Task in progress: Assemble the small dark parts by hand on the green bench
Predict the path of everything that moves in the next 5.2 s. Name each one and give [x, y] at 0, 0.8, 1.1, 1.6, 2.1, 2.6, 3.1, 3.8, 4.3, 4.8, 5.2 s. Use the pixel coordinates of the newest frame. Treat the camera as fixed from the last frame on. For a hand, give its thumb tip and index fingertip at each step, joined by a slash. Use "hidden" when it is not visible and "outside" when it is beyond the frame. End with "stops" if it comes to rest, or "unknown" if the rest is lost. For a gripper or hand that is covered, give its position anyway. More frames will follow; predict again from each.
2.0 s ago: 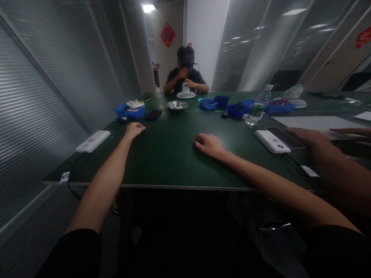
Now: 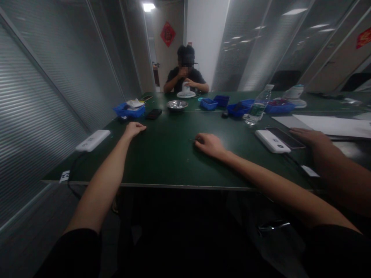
small black part: hidden [178, 140] [181, 141] [183, 141] [185, 143] stops
left hand: [147, 129]/[144, 129] [178, 142]/[182, 137] [180, 143]/[186, 135] [181, 143]/[186, 136] [184, 146]/[189, 138] [184, 147]/[190, 139] [184, 147]/[190, 137] [184, 147]/[190, 137] [184, 147]/[190, 138] [184, 147]/[191, 139] [184, 147]/[190, 142]

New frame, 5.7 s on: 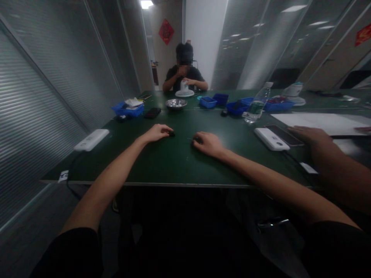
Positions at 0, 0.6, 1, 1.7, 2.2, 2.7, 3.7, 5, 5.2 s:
small black part: [172, 134] [137, 125] [131, 126] [132, 124] [134, 125] [134, 124] hidden hidden hidden
left hand: [169, 136]/[173, 131] [135, 130]/[137, 125] [131, 130]/[131, 126] [132, 130]/[132, 125] stops

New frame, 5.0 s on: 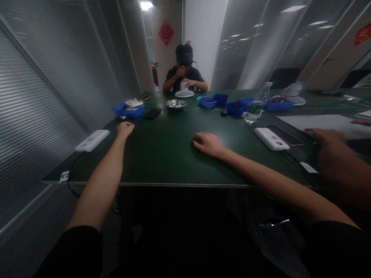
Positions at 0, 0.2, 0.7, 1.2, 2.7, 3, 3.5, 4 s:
left hand: [134, 129]/[134, 127] [133, 129]/[134, 127] [133, 128]/[134, 126] [135, 127]/[136, 126] [179, 143]/[183, 133] stops

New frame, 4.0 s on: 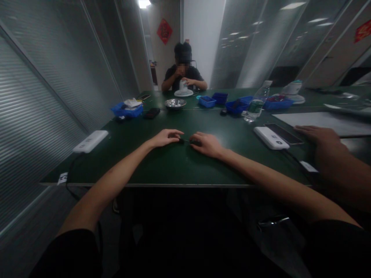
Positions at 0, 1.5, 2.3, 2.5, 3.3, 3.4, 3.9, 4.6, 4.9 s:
small black part: [181, 140] [184, 141] [184, 141] [184, 141] [169, 133] [162, 130] [135, 126] [167, 132] [180, 139]
left hand: [179, 141]/[184, 134] [184, 145]/[188, 138] [184, 145]/[189, 138] [184, 145]/[189, 138] [167, 134]/[170, 130] [161, 132]/[163, 128] [135, 128]/[135, 125] [165, 134]/[169, 131] [179, 140]/[183, 138]

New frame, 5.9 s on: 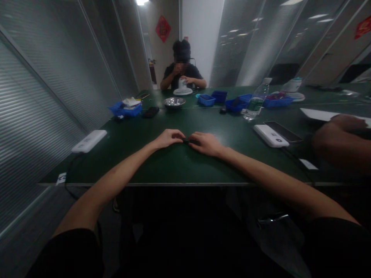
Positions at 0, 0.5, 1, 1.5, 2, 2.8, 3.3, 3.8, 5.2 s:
small black part: [184, 140] [154, 126] [136, 126] [137, 126] [137, 126] [153, 127] [180, 137] [182, 139] [186, 140]
left hand: [183, 142]/[185, 139] [154, 129]/[153, 126] [137, 127]/[136, 124] [138, 126]/[138, 124] [139, 125]/[138, 124] [153, 128]/[154, 126] [179, 139]/[182, 136] [182, 141]/[184, 139] [184, 142]/[189, 138]

